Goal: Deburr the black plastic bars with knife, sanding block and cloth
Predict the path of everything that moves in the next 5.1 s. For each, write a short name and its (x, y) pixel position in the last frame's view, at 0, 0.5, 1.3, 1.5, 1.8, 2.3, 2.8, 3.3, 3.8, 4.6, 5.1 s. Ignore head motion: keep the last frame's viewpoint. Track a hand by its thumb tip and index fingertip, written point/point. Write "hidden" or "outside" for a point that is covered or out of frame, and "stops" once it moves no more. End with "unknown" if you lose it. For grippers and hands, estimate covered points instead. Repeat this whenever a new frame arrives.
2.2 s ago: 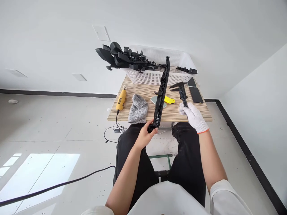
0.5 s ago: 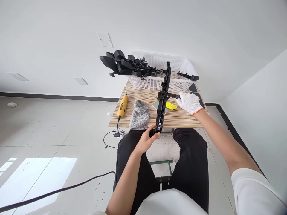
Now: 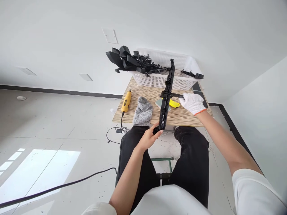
black caliper: (175, 95) (183, 88) (179, 87) (179, 88) (179, 88) (182, 85) (182, 81) (181, 81) (183, 82) stops
left hand: (162, 131)/(159, 122) (161, 129)/(159, 123) (162, 131)/(159, 129) (163, 131)/(160, 129) stops
right hand: (181, 97)/(185, 99) (184, 91)/(189, 91) (183, 90)/(189, 92) (182, 90)/(190, 92) (180, 90)/(190, 92) (184, 87)/(190, 89) (185, 84)/(189, 83) (184, 84)/(189, 83) (187, 85)/(193, 85) (185, 86)/(195, 88) (184, 85)/(194, 88)

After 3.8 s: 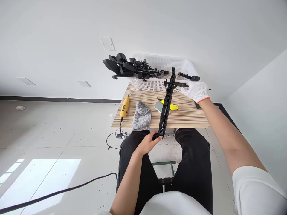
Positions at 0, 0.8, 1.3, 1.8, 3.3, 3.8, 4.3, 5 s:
long black plastic bar: (167, 103) (167, 103) (166, 103) (167, 103) (169, 100) (170, 100) (171, 101) (163, 97)
black caliper: (180, 85) (182, 85) (181, 84) (180, 86) (192, 102) (191, 106) (189, 108) (189, 108)
left hand: (161, 136)/(160, 135) (162, 136)/(160, 135) (162, 136)/(159, 134) (162, 136)/(161, 136) (163, 132)/(161, 135) (164, 132)/(161, 135) (165, 131)/(163, 134) (162, 132)/(155, 121)
right hand: (183, 88)/(190, 87) (182, 88)/(192, 89) (181, 87)/(191, 90) (182, 89)/(190, 89) (190, 108)/(194, 105) (193, 112)/(195, 107) (177, 116)/(179, 109) (172, 112)/(173, 103)

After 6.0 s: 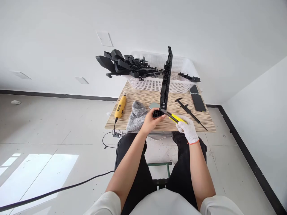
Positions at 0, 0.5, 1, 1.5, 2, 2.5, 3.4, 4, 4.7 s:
long black plastic bar: (166, 82) (164, 82) (164, 82) (164, 85) (164, 90) (156, 95) (156, 103) (154, 106) (150, 108)
yellow utility knife: (175, 118) (174, 120) (172, 121) (175, 117) (175, 116) (174, 122) (171, 125) (172, 126) (171, 129)
left hand: (165, 115)/(162, 111) (163, 120)/(159, 115) (163, 120)/(159, 115) (159, 116)/(157, 116) (160, 120)/(160, 115) (158, 114)/(153, 122) (157, 113)/(157, 116) (157, 115)/(154, 117) (152, 110)/(155, 117)
right hand: (178, 122)/(175, 117) (174, 122)/(173, 120) (175, 122)/(173, 120) (176, 120)/(175, 120) (178, 120)/(177, 120) (176, 124)/(174, 123) (172, 126)/(171, 123) (175, 126)/(173, 124) (172, 130)/(171, 126)

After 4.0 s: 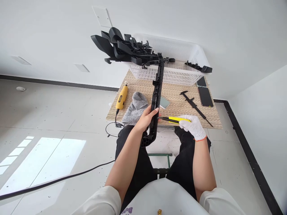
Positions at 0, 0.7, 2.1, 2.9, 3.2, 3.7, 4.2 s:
long black plastic bar: (157, 99) (153, 101) (153, 108) (154, 111) (156, 116) (155, 117) (156, 121)
left hand: (160, 108)/(157, 110) (155, 103)/(157, 110) (157, 104)/(155, 110) (154, 103)/(157, 109) (157, 105)/(158, 108) (156, 105)/(157, 106) (160, 109)/(160, 108)

